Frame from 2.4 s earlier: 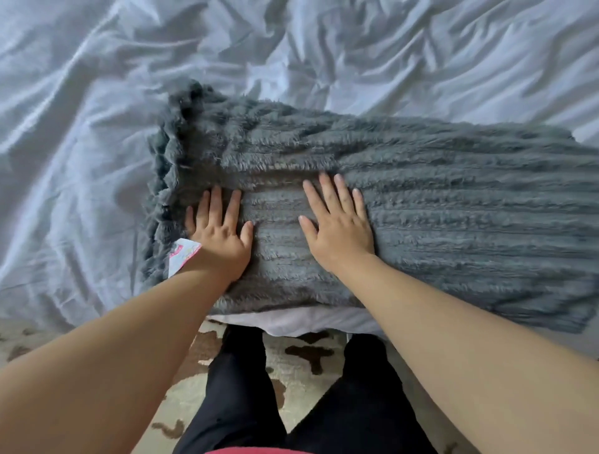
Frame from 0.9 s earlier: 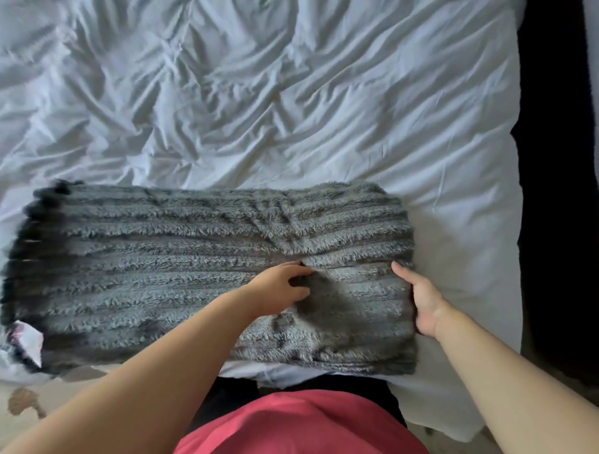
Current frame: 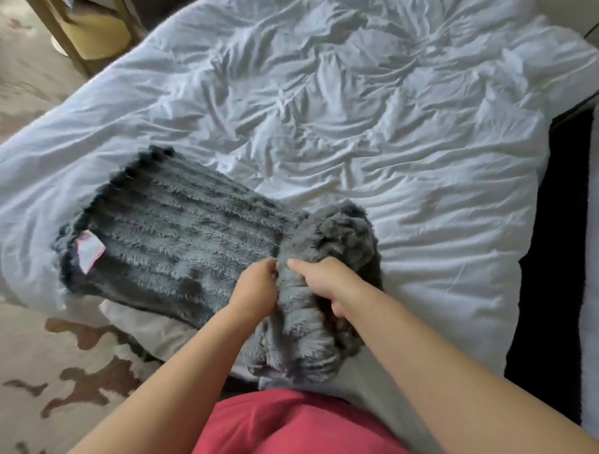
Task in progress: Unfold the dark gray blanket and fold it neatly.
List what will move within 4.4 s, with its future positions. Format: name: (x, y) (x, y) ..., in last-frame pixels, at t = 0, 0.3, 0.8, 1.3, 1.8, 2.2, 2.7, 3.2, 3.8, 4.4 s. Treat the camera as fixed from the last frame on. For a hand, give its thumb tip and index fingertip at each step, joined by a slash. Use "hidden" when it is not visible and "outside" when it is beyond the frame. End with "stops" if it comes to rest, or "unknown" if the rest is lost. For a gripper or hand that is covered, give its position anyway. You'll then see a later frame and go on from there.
dark gray ribbed blanket: (229, 262) (212, 255) (214, 254) (192, 253) (162, 235) (173, 230) (190, 238) (192, 234) (191, 232) (136, 196)
left hand: (273, 276)/(278, 266) (266, 271)/(251, 243) (251, 281)/(258, 259) (241, 280)/(253, 274) (184, 259)/(175, 248) (231, 285)/(189, 232) (218, 281)/(208, 234) (237, 268)/(247, 246) (218, 260)/(241, 241) (150, 223)/(159, 221)
right hand: (286, 255)/(299, 271) (243, 242)/(236, 250) (327, 296)/(329, 309) (251, 274)/(258, 283) (187, 258)/(179, 263) (212, 236)/(206, 233) (237, 229)/(241, 196) (262, 231)/(276, 197) (267, 248)/(252, 266) (92, 180)/(143, 201)

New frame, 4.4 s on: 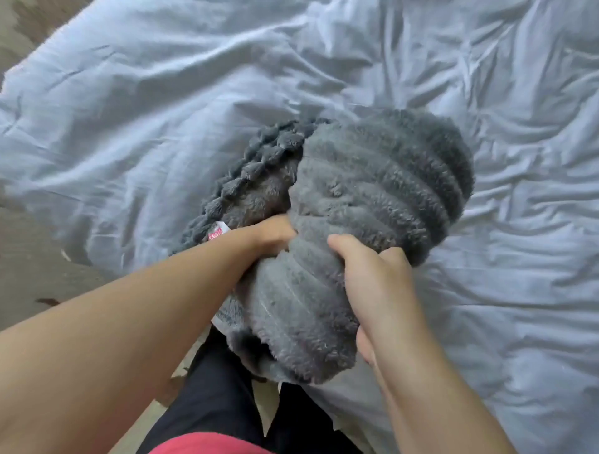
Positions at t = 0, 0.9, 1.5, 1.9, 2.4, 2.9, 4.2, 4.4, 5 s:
dark gray ribbed blanket: (332, 229) (247, 202) (240, 189) (239, 184) (232, 181) (238, 188) (241, 168) stops
left hand: (310, 244)/(309, 233) (197, 200)/(159, 172) (196, 193)/(172, 179) (189, 182)/(169, 173) (184, 178)/(166, 173) (164, 169)/(149, 157) (222, 166)/(186, 150) (219, 176)/(184, 155) (205, 155)/(168, 134)
right hand: (330, 236)/(350, 247) (228, 135)/(217, 97) (227, 133)/(222, 106) (216, 125)/(211, 100) (213, 130)/(206, 104) (201, 109)/(198, 87) (265, 126)/(254, 97) (273, 131)/(258, 100) (268, 113)/(261, 79)

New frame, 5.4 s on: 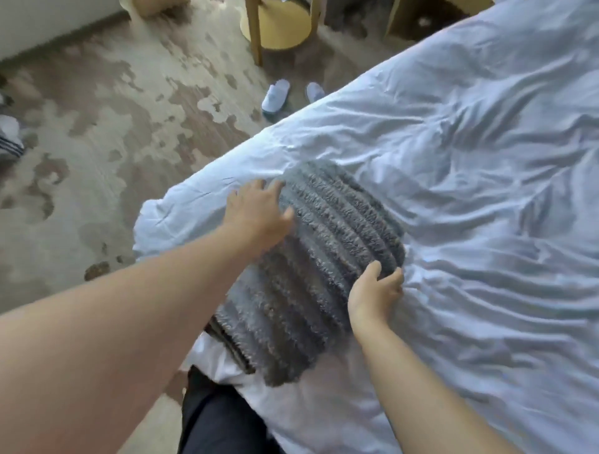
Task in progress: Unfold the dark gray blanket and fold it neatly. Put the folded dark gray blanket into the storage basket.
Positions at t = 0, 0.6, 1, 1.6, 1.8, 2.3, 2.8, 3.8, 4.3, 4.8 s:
dark gray ribbed blanket: (304, 267) (301, 265) (310, 261) (292, 262) (296, 258) (294, 259) (289, 260) (237, 179) outside outside
left hand: (289, 200)/(280, 175) (333, 219)/(333, 200) (333, 238)/(336, 217) (261, 226)/(264, 202) (261, 235)/(262, 211) (265, 235)/(267, 212) (247, 227)/(242, 239) (167, 142)/(192, 167) outside outside
right hand: (379, 265)/(398, 271) (363, 268)/(385, 285) (357, 273)/(373, 291) (323, 297)/(355, 306) (318, 303)/(348, 315) (321, 304)/(352, 313) (321, 301)/(334, 316) (307, 217)/(290, 219) outside outside

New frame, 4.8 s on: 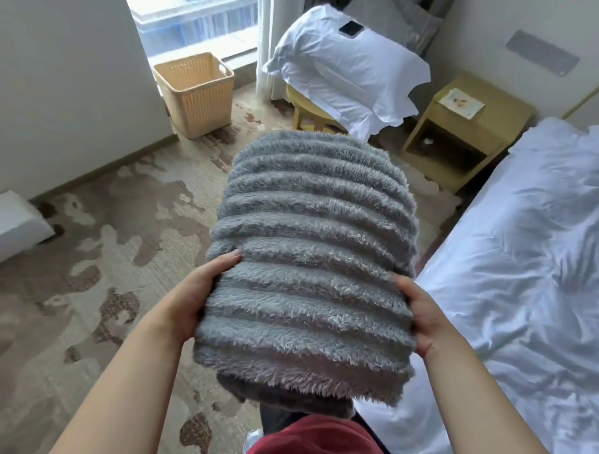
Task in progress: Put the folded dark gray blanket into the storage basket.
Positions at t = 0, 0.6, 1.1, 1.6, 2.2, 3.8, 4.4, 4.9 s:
dark gray ribbed blanket: (311, 270) (217, 75) (194, 35) (207, 5) outside (201, 63) (198, 84) (195, 84)
left hand: (245, 261)/(263, 262) (163, 52)/(179, 74) (153, 7)/(168, 31) outside/(188, 3) outside (210, 65)/(209, 67) (209, 88)/(208, 86) (203, 86)/(198, 94)
right hand: (380, 276)/(361, 274) (271, 82)/(261, 93) (230, 37)/(225, 57) (235, 6)/(229, 23) outside (191, 58)/(191, 55) (195, 78)/(195, 73) (192, 75)/(188, 77)

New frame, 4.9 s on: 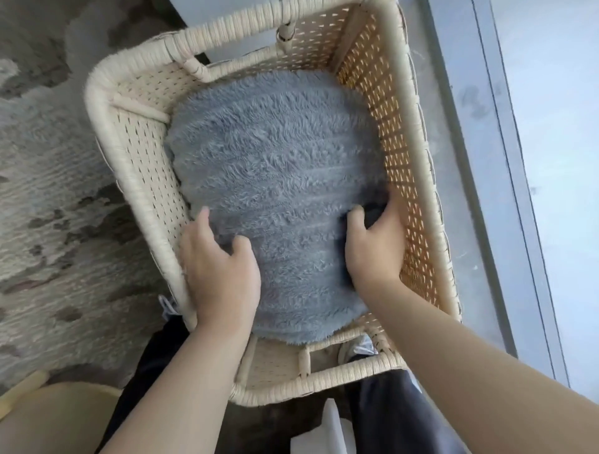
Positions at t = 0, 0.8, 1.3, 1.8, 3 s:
left hand: (231, 236)/(202, 202) (273, 176)/(253, 150) (276, 180)/(254, 149) (316, 276)/(277, 213) (306, 251)/(284, 236)
right hand: (357, 205)/(377, 186) (295, 184)/(301, 152) (295, 188)/(301, 147) (321, 241)/(353, 192) (292, 163)/(285, 121)

